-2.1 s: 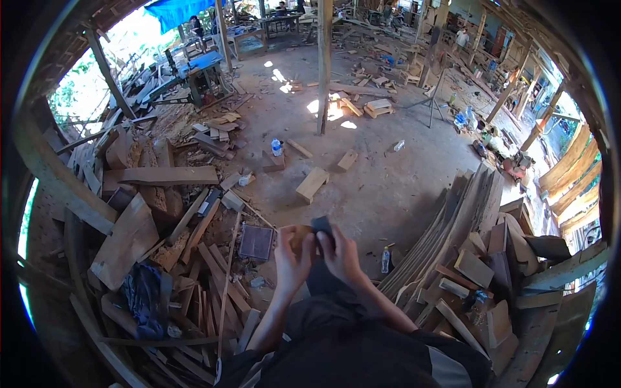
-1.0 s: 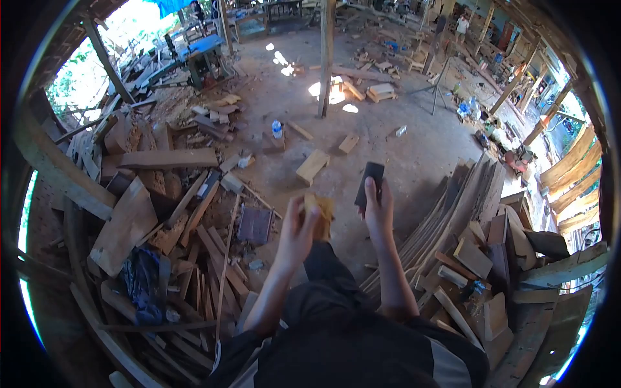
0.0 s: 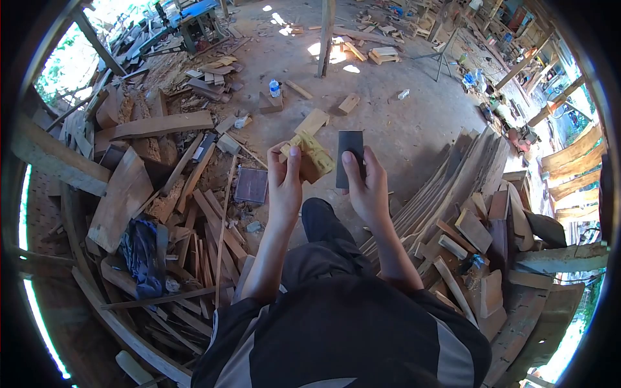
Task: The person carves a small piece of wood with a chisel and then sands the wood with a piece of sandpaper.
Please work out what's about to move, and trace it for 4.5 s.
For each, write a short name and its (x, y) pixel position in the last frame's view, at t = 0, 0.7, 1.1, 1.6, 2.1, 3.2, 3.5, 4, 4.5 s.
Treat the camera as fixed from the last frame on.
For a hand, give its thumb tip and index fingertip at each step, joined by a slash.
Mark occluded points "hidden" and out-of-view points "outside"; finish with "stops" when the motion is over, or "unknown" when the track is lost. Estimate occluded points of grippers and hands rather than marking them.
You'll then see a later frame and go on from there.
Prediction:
small carved yellow wood block: (310, 157) (315, 158) (311, 161) (311, 168) (316, 171) (341, 171) (341, 174) (336, 176) (329, 178)
folded dark sandpaper: (349, 157) (358, 158) (355, 168) (338, 170) (341, 166) (362, 182) (366, 184) (361, 181) (356, 185)
left hand: (292, 149)/(294, 146) (300, 160)/(305, 147) (302, 163)/(302, 149) (317, 174)/(315, 150) (322, 177)/(314, 146) (343, 180)/(340, 152) (344, 183)/(344, 155) (340, 185)/(340, 157) (333, 185)/(332, 159)
right hand: (345, 154)/(351, 164) (342, 155)/(348, 151) (354, 160)/(349, 167) (331, 167)/(334, 158) (333, 159)/(335, 157) (356, 175)/(356, 173) (361, 177)/(361, 175) (353, 176)/(353, 176) (348, 183)/(348, 177)

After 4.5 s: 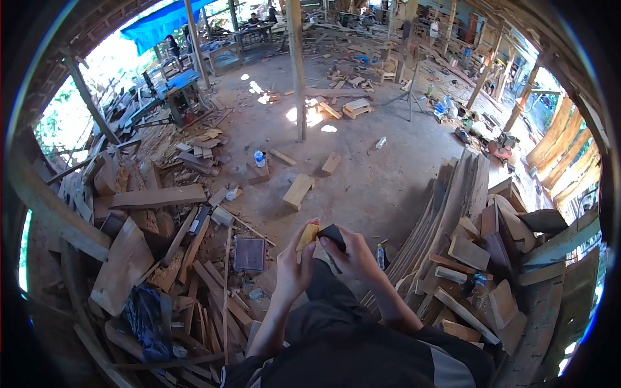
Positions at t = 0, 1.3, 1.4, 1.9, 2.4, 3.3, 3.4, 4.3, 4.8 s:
small carved yellow wood block: (308, 239) (283, 232) (284, 233) (274, 245) (267, 242) (273, 257) (279, 256) (302, 216) (338, 218)
folded dark sandpaper: (332, 241) (305, 243) (307, 245) (296, 250) (292, 272) (346, 224) (340, 222) (341, 223) (365, 222)
left hand: (311, 244)/(308, 222) (269, 238)/(271, 211) (272, 240)/(273, 213) (270, 252)/(266, 227) (248, 248)/(246, 222) (291, 248)/(280, 238) (302, 246)/(290, 240) (321, 214)/(318, 206) (357, 218)/(347, 205)
right hand: (324, 240)/(325, 235) (303, 246)/(304, 233) (305, 248)/(306, 236) (293, 255)/(300, 242) (289, 278)/(290, 260) (337, 223)/(338, 214) (330, 217)/(331, 214) (364, 207)/(361, 227) (379, 204)/(375, 222)

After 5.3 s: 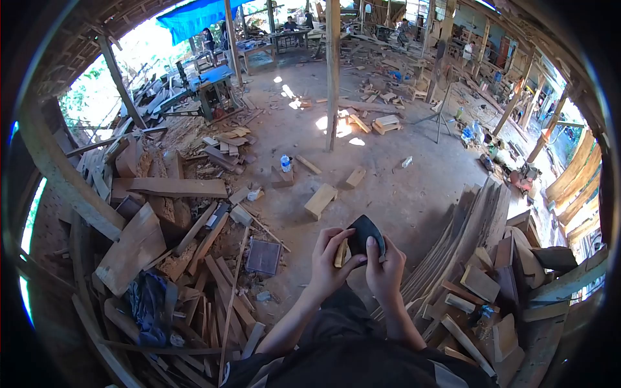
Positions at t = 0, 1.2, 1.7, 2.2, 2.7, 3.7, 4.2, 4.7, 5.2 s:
small carved yellow wood block: (342, 253) (304, 244) (305, 246) (311, 230) (315, 236) (318, 238) (328, 237) (330, 246) (334, 243)
folded dark sandpaper: (366, 238) (375, 245) (370, 249) (377, 237) (345, 240) (341, 243) (348, 235) (351, 229) (349, 228)
left hand: (364, 257)/(349, 229) (320, 236)/(326, 228) (279, 236)/(302, 222) (273, 219)/(310, 206) (285, 243)/(308, 211) (332, 256)/(316, 212) (344, 262)/(327, 214) (335, 260)/(326, 214) (329, 252)/(332, 221)
right hand: (372, 237)/(371, 248) (385, 239)/(390, 244) (355, 247)/(359, 242) (367, 230)/(378, 238) (340, 230)/(355, 237) (341, 233)/(353, 237) (345, 228)/(359, 236) (350, 218)/(362, 228) (356, 228)/(366, 225)

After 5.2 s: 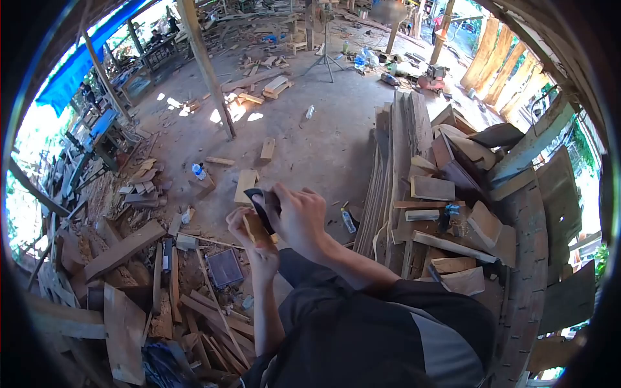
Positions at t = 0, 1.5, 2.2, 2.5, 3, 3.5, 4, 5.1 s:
small carved yellow wood block: (256, 229) (272, 199) (324, 211) (357, 220) (349, 216) (356, 211) (355, 205) (320, 202)
folded dark sandpaper: (263, 208) (284, 188) (344, 203) (376, 225) (359, 225) (363, 221) (363, 212) (329, 205)
small black flask-shaped device: (444, 220) (444, 220) (444, 220) (444, 220) (444, 220) (444, 220) (444, 220) (468, 198)
left hand: (254, 241)/(245, 209) (272, 209)/(269, 182) (337, 209)/(341, 204) (370, 227)/(370, 216) (366, 226)/(364, 219) (370, 224)/(364, 214) (371, 216)/(362, 206) (340, 207)/(327, 202)
right hand: (270, 203)/(277, 196) (283, 180)/(297, 185) (346, 202)/(355, 199) (375, 226)/(383, 215) (370, 262)/(382, 244) (424, 280)/(440, 274) (434, 245)/(448, 247) (471, 198)/(477, 206)

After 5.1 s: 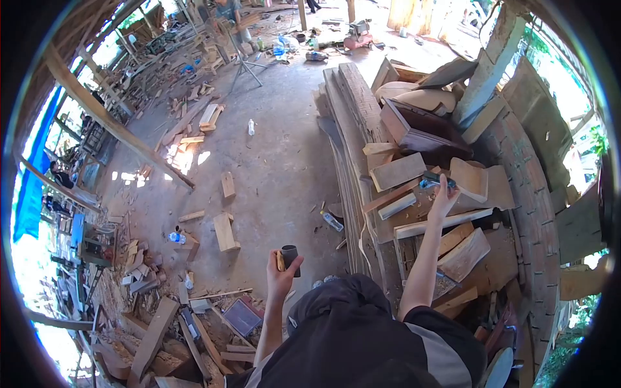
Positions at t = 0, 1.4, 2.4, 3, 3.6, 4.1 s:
small carved yellow wood block: (280, 261) (284, 265) (278, 253) (286, 258) (285, 274) (297, 278)
folded dark sandpaper: (290, 259) (295, 262) (290, 252) (297, 256) (295, 271) (307, 276)
small black flask-shaped device: (439, 180) (322, 241) (479, 155) (393, 196) (385, 218) (401, 234)
left hand: (301, 257)/(288, 256) (305, 263)/(294, 253) (300, 249)/(288, 242) (307, 255)/(294, 249) (305, 270)/(292, 264) (314, 277)/(302, 266)
right hand: (442, 177)/(453, 179) (325, 264)/(322, 223) (469, 185)/(493, 135) (386, 213)/(392, 188) (378, 229)/(387, 207) (389, 249)/(399, 232)

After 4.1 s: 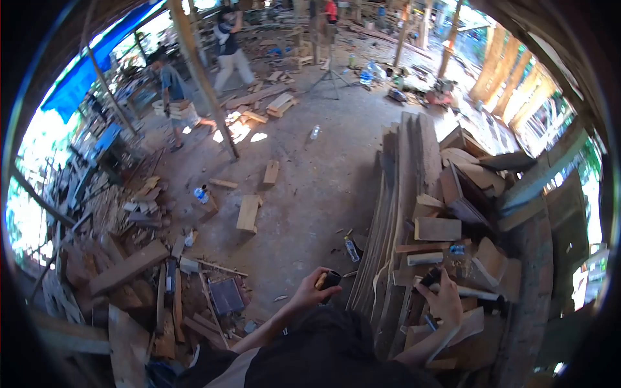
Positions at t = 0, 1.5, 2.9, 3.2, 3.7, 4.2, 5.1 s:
small carved yellow wood block: (321, 281) (338, 282) (348, 247) (368, 251) (365, 250) (356, 247) (344, 256)
folded dark sandpaper: (332, 283) (347, 285) (386, 258) (396, 266) (412, 260) (404, 241) (363, 254)
small black flask-shaped device: (431, 278) (458, 297) (451, 267) stops
left hand: (338, 287)/(330, 273) (355, 287)/(348, 276) (347, 246)/(348, 226) (357, 249)/(371, 226) (344, 241)/(371, 226) (337, 233)/(351, 210) (322, 241)/(356, 221)
right hand: (420, 286)/(432, 276) (455, 299)/(464, 301) (386, 249)/(382, 248) (396, 254)/(392, 259) (415, 254)/(416, 249) (403, 237)/(410, 226) (360, 253)/(367, 249)

